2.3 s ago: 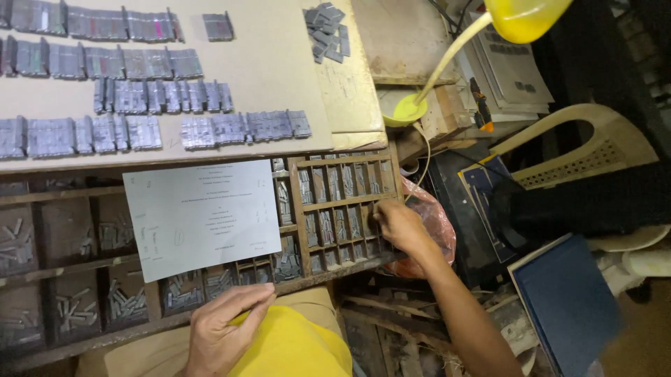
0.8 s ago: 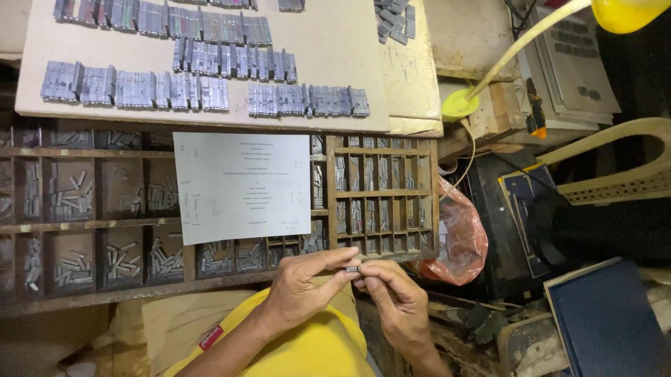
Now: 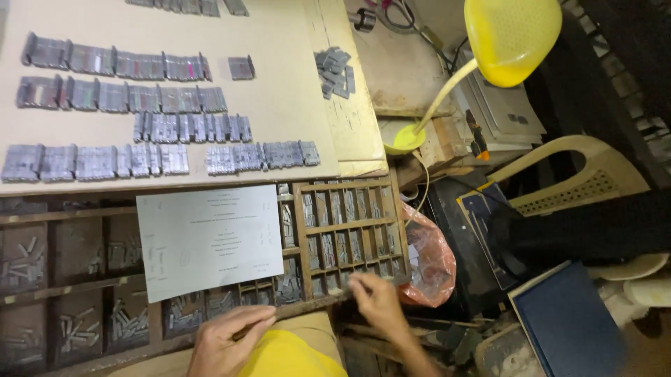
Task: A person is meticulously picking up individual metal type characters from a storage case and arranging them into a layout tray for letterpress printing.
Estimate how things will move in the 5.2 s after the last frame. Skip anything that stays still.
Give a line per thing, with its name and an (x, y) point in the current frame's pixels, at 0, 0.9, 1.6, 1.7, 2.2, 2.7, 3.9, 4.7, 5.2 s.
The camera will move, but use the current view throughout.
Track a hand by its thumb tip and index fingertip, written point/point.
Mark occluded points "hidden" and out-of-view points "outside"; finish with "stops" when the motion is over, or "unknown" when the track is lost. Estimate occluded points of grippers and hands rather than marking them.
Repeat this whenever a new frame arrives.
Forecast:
small row of metal type: hidden hidden hidden hidden (266, 296) (275, 310) hidden (278, 323) (320, 312)
single metal type piece: hidden hidden (289, 290) (288, 292) (294, 289) (281, 307) hidden hidden hidden
left hand: (271, 326)/(277, 309) (264, 320)/(268, 306) (272, 301)/(274, 285) (270, 299)/(272, 286) (273, 302)/(264, 281) (278, 320)/(273, 291) (274, 327)/(277, 310) (285, 329)/(279, 303) (317, 321)/(320, 298)
right hand: (351, 281)/(345, 277) (341, 170)/(337, 169) (296, 287)/(294, 281) (296, 291)/(294, 283) (305, 286)/(298, 284) (289, 306)/(282, 304) (349, 286)/(353, 279) (361, 287)/(357, 285) (344, 307)/(336, 305)

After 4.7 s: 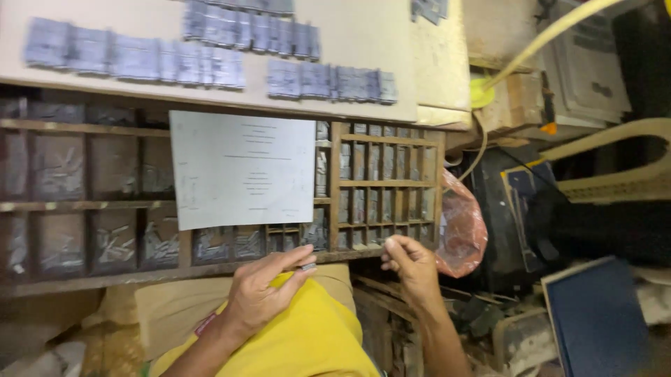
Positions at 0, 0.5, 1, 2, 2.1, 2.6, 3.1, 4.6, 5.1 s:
small row of metal type: (307, 266) (353, 263) (340, 262) hidden hidden hidden hidden (308, 257) (310, 262)
left hand: (313, 273)/(311, 247) (348, 270)/(356, 249) (342, 268)/(344, 248) (306, 275)/(320, 253) (297, 273)/(309, 253) (291, 266)/(296, 251) (297, 263)/(301, 249) (311, 265)/(311, 241) (310, 269)/(309, 250)
right hand: (390, 243)/(385, 241) (373, 261)/(365, 257) (376, 258)/(379, 260) (386, 178)/(383, 177) (408, 148)/(406, 142) (373, 139)/(371, 134) (392, 159)/(390, 156) (339, 256)/(336, 246) (332, 261)/(323, 258)

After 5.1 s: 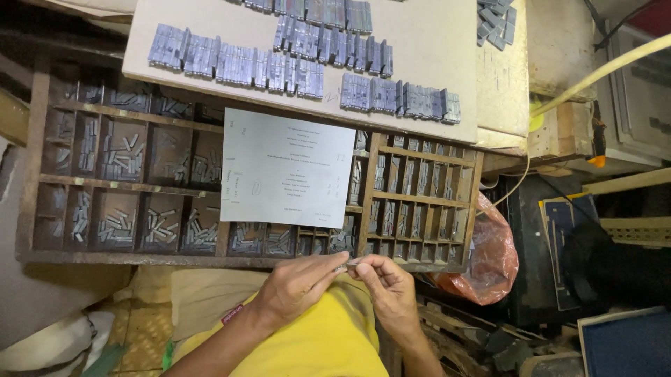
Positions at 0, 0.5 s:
small row of metal type: (342, 267) (318, 269)
left hand: (340, 275)/(343, 255) (323, 273)/(322, 252)
right hand: (362, 269)/(353, 265) (343, 243)/(341, 237)

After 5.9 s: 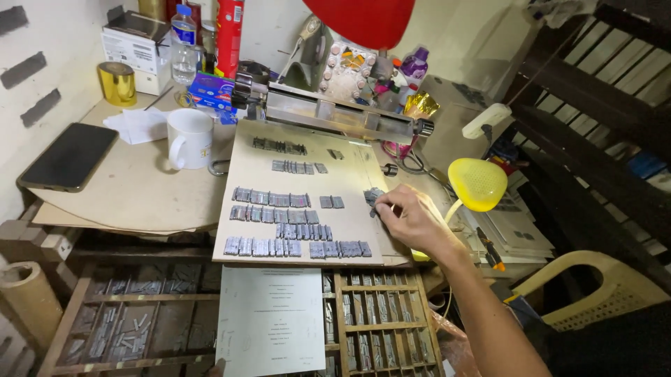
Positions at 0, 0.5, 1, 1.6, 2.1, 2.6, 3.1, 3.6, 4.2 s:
flat gray metal spacer: (375, 205) (345, 201) hidden hidden (348, 204) stops
right hand: (380, 208)/(374, 207) (343, 201)/(342, 198) (322, 191)/(338, 185) (323, 191)/(344, 185) (372, 329)/(369, 331) (366, 356)/(366, 355) stops

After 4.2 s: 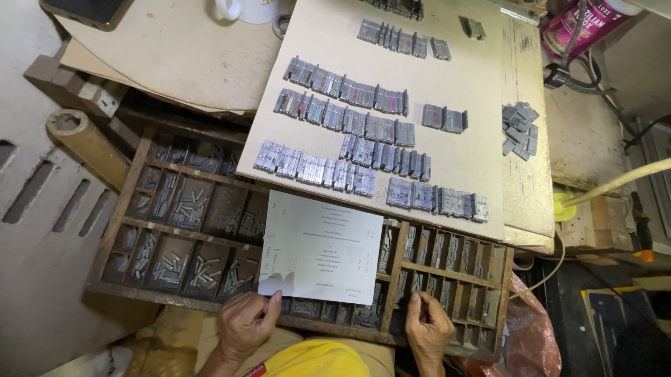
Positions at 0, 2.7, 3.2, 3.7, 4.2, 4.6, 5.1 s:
printed paper sheet: (321, 247) (321, 247) (321, 247) (321, 247) (321, 247) (310, 215) (327, 240)

